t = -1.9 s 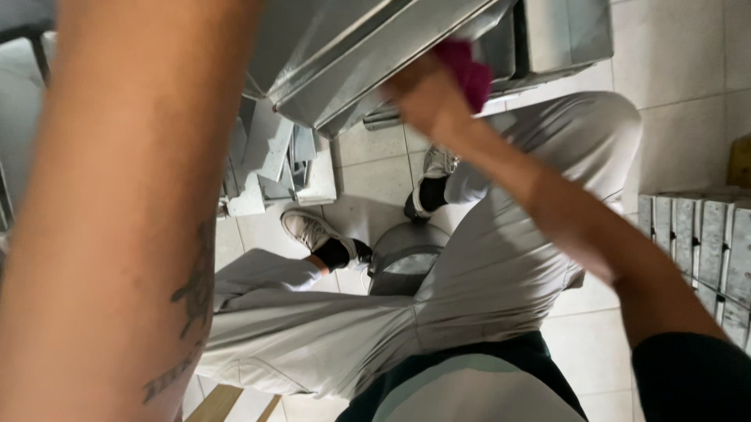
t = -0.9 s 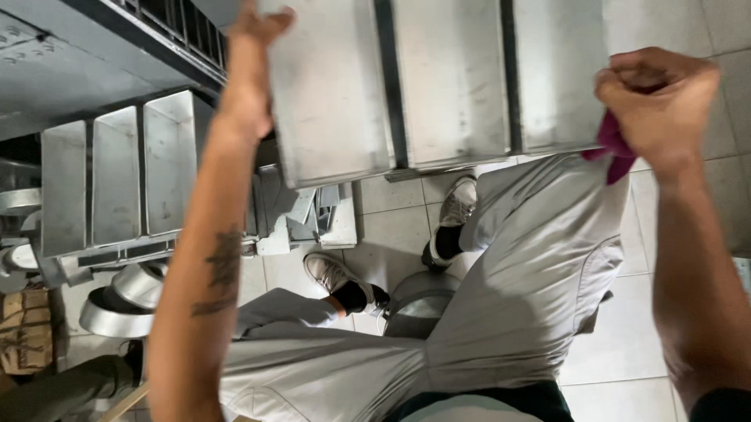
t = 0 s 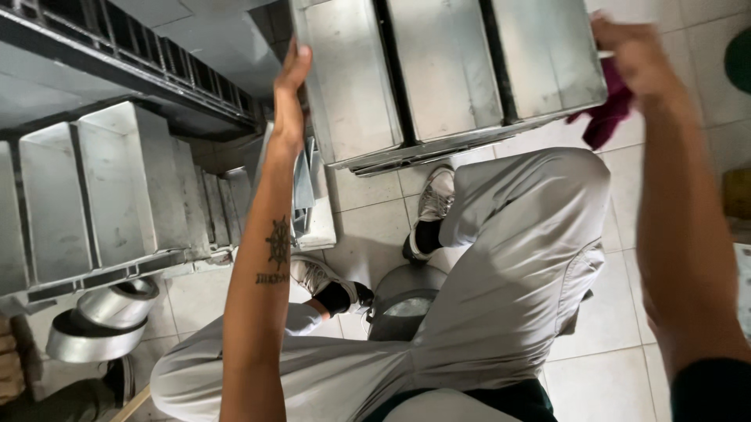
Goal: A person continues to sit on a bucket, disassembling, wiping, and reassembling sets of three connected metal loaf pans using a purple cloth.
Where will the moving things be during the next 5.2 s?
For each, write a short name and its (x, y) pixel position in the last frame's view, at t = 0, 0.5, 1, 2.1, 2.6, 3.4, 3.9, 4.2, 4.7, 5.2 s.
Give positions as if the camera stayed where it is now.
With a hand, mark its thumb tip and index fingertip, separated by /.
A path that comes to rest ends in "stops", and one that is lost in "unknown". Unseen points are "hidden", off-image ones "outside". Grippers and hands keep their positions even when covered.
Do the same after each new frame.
purple cloth: (606, 111) (568, 120) (632, 70) (184, 242) (288, 290) (410, 269) (368, 261) (361, 250) (373, 204) (320, 249)
set of three connected metal loaf pans: (446, 59) (443, 67) (424, 74) stops
set of three connected metal loaf pans: (56, 202) (56, 202) (56, 202) (56, 202) (136, 202) (291, 262) (312, 254) (319, 249) (321, 239) (321, 230)
left hand: (306, 58)/(297, 43) (319, 76)/(318, 71) (271, 119)/(266, 85) (103, 258)/(101, 247) (15, 385)/(25, 341) (240, 300)/(179, 266) (299, 269)/(247, 242) (309, 260)/(262, 232) (309, 243)/(269, 218) (284, 240)/(267, 219)
right hand: (594, 34)/(584, 51) (574, 52)/(594, 48) (714, 7)/(697, 2) (118, 237)/(150, 213) (247, 262)/(242, 240) (372, 263)/(388, 253) (355, 249)/(356, 240) (356, 239)/(354, 229) (388, 202)/(390, 203) (331, 294)/(328, 287)

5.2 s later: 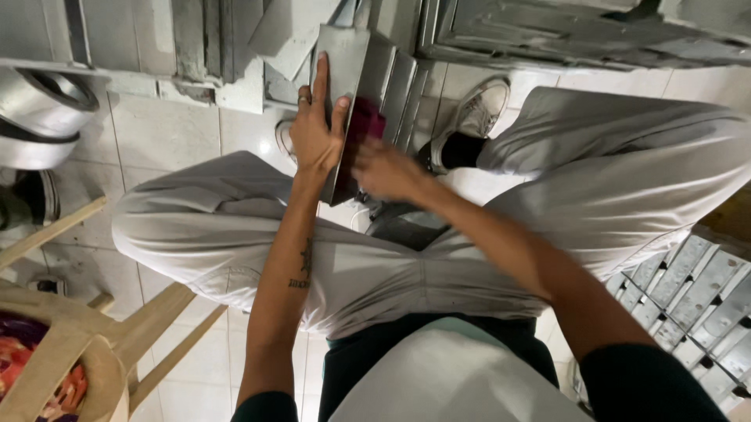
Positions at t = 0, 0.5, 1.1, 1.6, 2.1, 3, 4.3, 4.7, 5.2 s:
purple cloth: (361, 131) (361, 142) (349, 189) (371, 157) (369, 181) (421, 102) (369, 178) (380, 86) (420, 76)
set of three connected metal loaf pans: (370, 108) (374, 115) (393, 122) (407, 116) (402, 117) (387, 125) (403, 120) (387, 147) (400, 142)
left hand: (344, 105)/(321, 64) (341, 111)/(321, 71) (342, 116)/(322, 81) (353, 112)/(334, 77) (362, 114)/(350, 75) (394, 134)/(348, 71) (360, 121)/(350, 83) (357, 135)/(350, 110) (389, 136)/(359, 110)
right hand: (360, 189)/(357, 180) (354, 191)/(345, 182) (346, 177)/(327, 165) (377, 146)/(367, 141) (362, 151)/(352, 165) (438, 122)/(431, 121) (371, 156)/(358, 155) (377, 78)/(370, 85) (421, 83)/(415, 83)

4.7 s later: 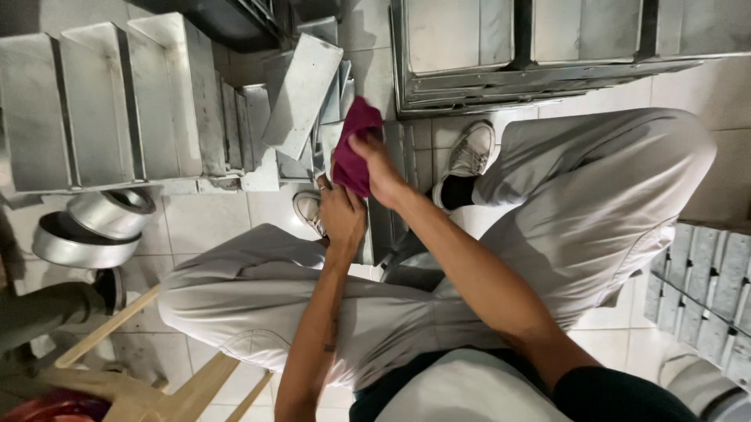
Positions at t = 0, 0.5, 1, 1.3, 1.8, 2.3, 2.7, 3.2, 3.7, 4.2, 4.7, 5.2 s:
purple cloth: (354, 147) (391, 132) (426, 158) (392, 181) (385, 207) (384, 217) (401, 205) (395, 197) (401, 165) (411, 143) (410, 122) (410, 155)
set of three connected metal loaf pans: (373, 193) (378, 187) (394, 182) (401, 181) (398, 175) (400, 175) (400, 179) stops
left hand: (350, 189)/(342, 170) (371, 184)/(346, 168) (377, 184)/(369, 169) (377, 181)/(376, 164) (372, 187)/(379, 166) (351, 184)/(373, 168) (368, 182)/(375, 167) (377, 179)/(375, 166) stops
right hand: (350, 141)/(347, 147) (392, 137)/(389, 138) (433, 185)/(428, 187) (398, 210)/(395, 179) (388, 228)/(379, 216) (397, 237)/(383, 226) (401, 222)/(402, 219) (402, 208)/(396, 204) (402, 196)/(399, 159) (408, 139)/(412, 133) (393, 115)/(402, 117) (393, 159)/(404, 155)

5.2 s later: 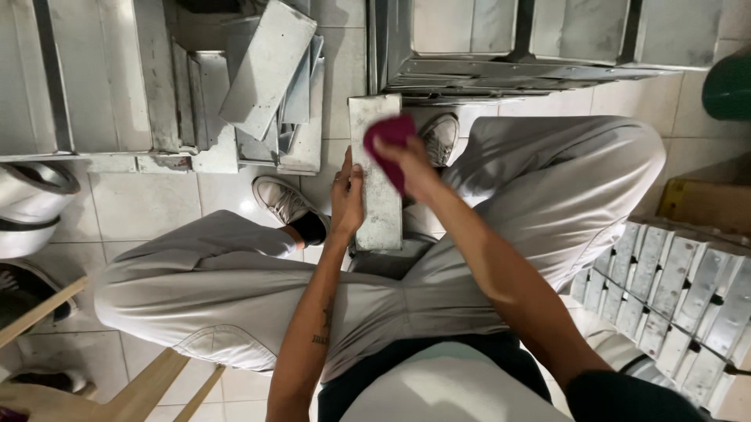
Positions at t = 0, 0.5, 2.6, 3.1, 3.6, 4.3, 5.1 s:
purple cloth: (388, 147) (386, 156) outside (473, 123) (468, 171) (485, 112) (472, 226)
set of three connected metal loaf pans: (378, 173) (369, 180) (448, 150) (453, 157) (464, 150) (468, 149) (460, 166)
left hand: (357, 170)/(347, 152) (305, 168)/(315, 162) (281, 160)/(272, 96) (280, 176)/(264, 98) (290, 177)/(268, 97) (295, 190)/(275, 110) (287, 198)/(266, 120)
right hand: (372, 150)/(381, 146) (372, 162)/(376, 162) outside (435, 190)/(422, 156) (410, 257)/(465, 241) (438, 181)/(420, 150) (510, 250)/(484, 221)

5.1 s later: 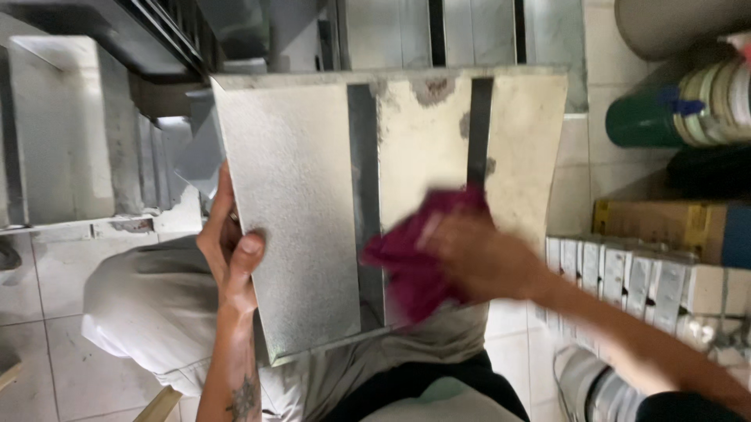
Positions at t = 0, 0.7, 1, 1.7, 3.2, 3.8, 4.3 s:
purple cloth: (422, 256) (480, 168) (476, 224) (507, 147) (503, 145) (432, 204) (400, 209)
set of three connected metal loaf pans: (405, 205) (411, 207) (416, 210) (415, 206) (422, 244) (176, 339) (275, 262)
left hand: (252, 246)/(230, 179) (255, 251)/(244, 168) (256, 254)/(253, 171) (258, 255)/(252, 171) (236, 244)/(243, 216) outside (243, 264)/(238, 249)
right hand: (456, 273)/(432, 250) (485, 197)/(477, 159) (481, 265)/(483, 230) (476, 239)/(505, 199) (664, 52)/(592, 84) (493, 137)/(467, 156) (433, 169)/(421, 179)

